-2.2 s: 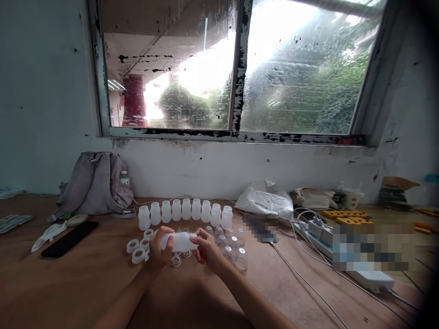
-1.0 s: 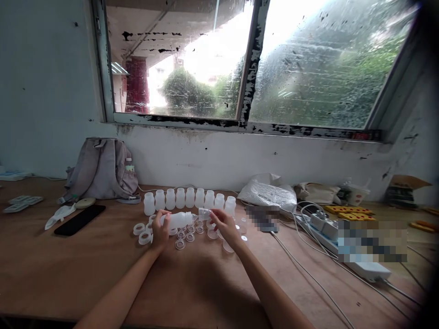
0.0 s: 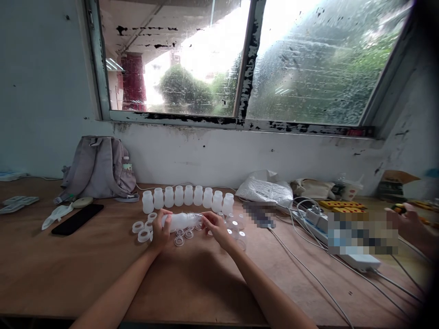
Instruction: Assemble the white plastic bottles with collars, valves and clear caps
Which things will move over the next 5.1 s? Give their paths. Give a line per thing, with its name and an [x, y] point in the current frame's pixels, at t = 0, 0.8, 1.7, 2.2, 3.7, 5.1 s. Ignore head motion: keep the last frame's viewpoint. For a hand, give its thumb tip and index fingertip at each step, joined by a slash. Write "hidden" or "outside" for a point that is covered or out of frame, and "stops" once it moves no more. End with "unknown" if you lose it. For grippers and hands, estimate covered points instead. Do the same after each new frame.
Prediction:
white plastic bottle: [178, 222] [179, 222] [199, 224] [142, 195] [136, 209] [136, 209]
clear bottle cap: [197, 220] [195, 220] [204, 210] [137, 186] [134, 195] [134, 195]
white screw collar: hidden hidden [171, 228] [171, 228] [162, 234] [184, 235]
clear silicone valve: [179, 240] [179, 240] [179, 240] [179, 240] [181, 247] [185, 232]
left hand: [169, 215]/[172, 216] [169, 216]/[171, 217] [199, 234]/[198, 214] [149, 201]/[142, 198] [165, 240]/[165, 240] [184, 227]/[186, 231]
right hand: [202, 216]/[198, 217] [201, 218]/[197, 216] [210, 207]/[204, 204] [205, 211]/[202, 209] [185, 248]/[183, 243] [192, 240]/[186, 229]

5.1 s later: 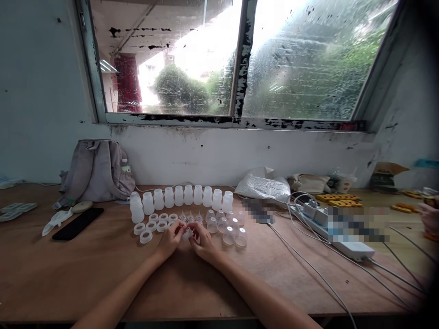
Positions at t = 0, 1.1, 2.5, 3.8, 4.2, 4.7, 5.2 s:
white plastic bottle: [148, 205] [148, 205] hidden [190, 230] stops
white screw collar: [186, 234] [198, 225] [196, 218] [206, 212] [198, 220] stops
clear silicone valve: [187, 231] [199, 222] [201, 218] [211, 213] [204, 218] stops
left hand: [186, 226]/[187, 230] [197, 229]/[199, 224] unknown
right hand: [194, 238]/[188, 228] [203, 224]/[203, 220] [202, 217]/[204, 220] [213, 211]/[212, 211] [207, 217]/[205, 216] [206, 217]/[205, 217] [204, 216]/[206, 222]

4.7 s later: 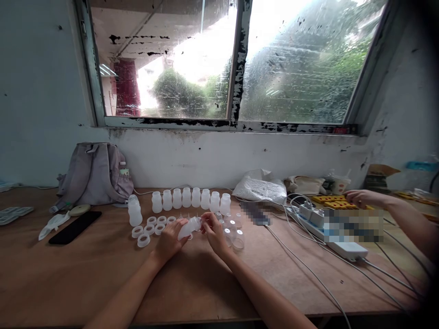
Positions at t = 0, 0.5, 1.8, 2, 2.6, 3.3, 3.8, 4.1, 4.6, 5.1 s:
white plastic bottle: [187, 230] [186, 231] [186, 230] [186, 231] [188, 241] [182, 225] [186, 230] [188, 230] [191, 233] [193, 237]
white screw collar: [195, 223] [194, 224] [193, 221] [193, 223] [195, 224] [186, 217] [194, 224] [197, 224] [199, 226] [201, 230]
clear silicone valve: [200, 220] [199, 222] hidden hidden hidden [188, 211] [199, 220] [201, 219] hidden hidden
clear bottle cap: hidden hidden hidden hidden hidden [210, 226] [206, 213] [202, 219] [202, 222] [205, 223]
left hand: [188, 235]/[189, 222] [189, 236]/[188, 221] [192, 236]/[189, 220] [193, 235]/[189, 221] [198, 237]/[197, 230] [190, 229]/[183, 218] [193, 238]/[189, 223] [194, 240]/[190, 224] [196, 243]/[191, 228] [198, 247]/[194, 232]
right hand: [203, 220]/[202, 220] [202, 219]/[203, 225] [194, 224]/[194, 221] [194, 223]/[195, 218] [196, 223]/[192, 224] [209, 221]/[211, 219] [214, 209]/[213, 209] [207, 213]/[205, 216] [205, 216]/[203, 221] [209, 221]/[206, 228]

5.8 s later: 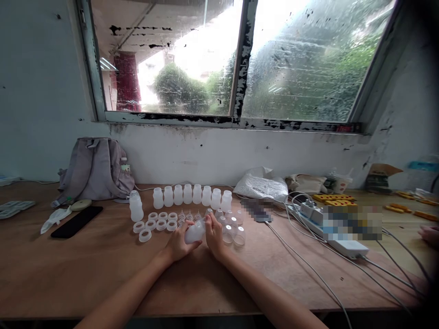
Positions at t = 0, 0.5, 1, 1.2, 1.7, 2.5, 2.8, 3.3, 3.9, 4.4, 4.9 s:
white plastic bottle: [194, 234] [195, 231] [192, 231] [192, 234] [168, 203] [149, 202] stops
white screw collar: [201, 227] [201, 218] [190, 220] [190, 221] [164, 191] [147, 192] stops
clear bottle cap: [205, 222] [202, 214] [191, 215] [190, 215] [163, 186] [146, 188] stops
white screw collar: [171, 226] [171, 226] [171, 226] [171, 226] [171, 226] [171, 226] [171, 226] [171, 226] [190, 242] [188, 242] [187, 232]
clear silicone valve: hidden hidden hidden hidden [191, 231] [191, 231] [191, 231] [190, 235] [190, 240] [188, 241] [188, 229]
left hand: [200, 242]/[196, 227] [197, 234]/[196, 222] [197, 243]/[190, 223] [192, 226]/[187, 210] [167, 186]/[166, 183] [150, 188]/[147, 185] [154, 185]/[153, 179] [176, 226]/[174, 225] [194, 253]/[191, 236] [194, 254]/[193, 233] [186, 225]/[186, 228]
right hand: [209, 217]/[207, 224] [208, 215]/[205, 216] [203, 217]/[202, 218] [202, 218]/[201, 219] [198, 223]/[196, 224] [196, 225]/[194, 226] [196, 227]/[195, 228] [193, 236]/[192, 233] [203, 233]/[194, 229] [200, 231]/[194, 229] [195, 237]/[189, 228]

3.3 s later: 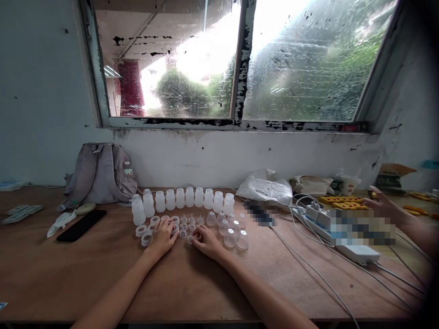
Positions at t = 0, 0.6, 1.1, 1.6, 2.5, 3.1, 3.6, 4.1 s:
white screw collar: [172, 229] [191, 245] [189, 245] [188, 236] [199, 229] [192, 224] stops
clear silicone valve: [191, 239] [191, 243] [189, 245] [189, 233] [200, 226] [194, 223] [198, 223] [199, 222]
left hand: [178, 230]/[175, 228] [195, 257]/[192, 239] [195, 258]/[194, 236] [187, 229]/[187, 232] [197, 226]/[201, 226] [188, 224]/[193, 219] [170, 203]/[167, 194] [170, 202]/[169, 200]
right hand: [194, 240]/[193, 237] [204, 237]/[195, 233] [201, 235]/[195, 232] [196, 240]/[190, 231] [202, 226]/[203, 224] [196, 227]/[194, 220] [203, 222]/[201, 225] [205, 221]/[202, 222]

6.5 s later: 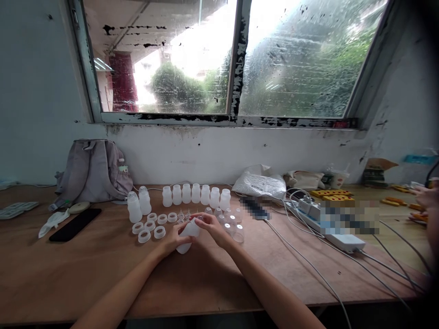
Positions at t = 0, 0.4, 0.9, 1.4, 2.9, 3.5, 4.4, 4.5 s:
white plastic bottle: [187, 237] [189, 228] [189, 236] [192, 231] [187, 236] [196, 229] [168, 197] [164, 195]
white screw collar: [195, 224] [196, 219] [196, 220] [200, 219] [198, 226] [192, 219] [166, 187] [161, 185]
clear bottle cap: hidden hidden hidden [221, 221] [203, 222] [190, 214] [165, 182] [159, 180]
left hand: [195, 238]/[197, 224] [197, 234]/[195, 220] [193, 226]/[198, 229] [199, 233]/[196, 221] [194, 234]/[194, 225] [200, 233]/[198, 218] [169, 183]/[165, 180] [164, 181]/[159, 178]
right hand: [197, 220]/[192, 217] [197, 220]/[194, 216] [199, 217]/[193, 213] [220, 216]/[222, 215] [205, 217]/[207, 221] [199, 218]/[195, 203] [202, 221]/[198, 215] [200, 224]/[196, 218]

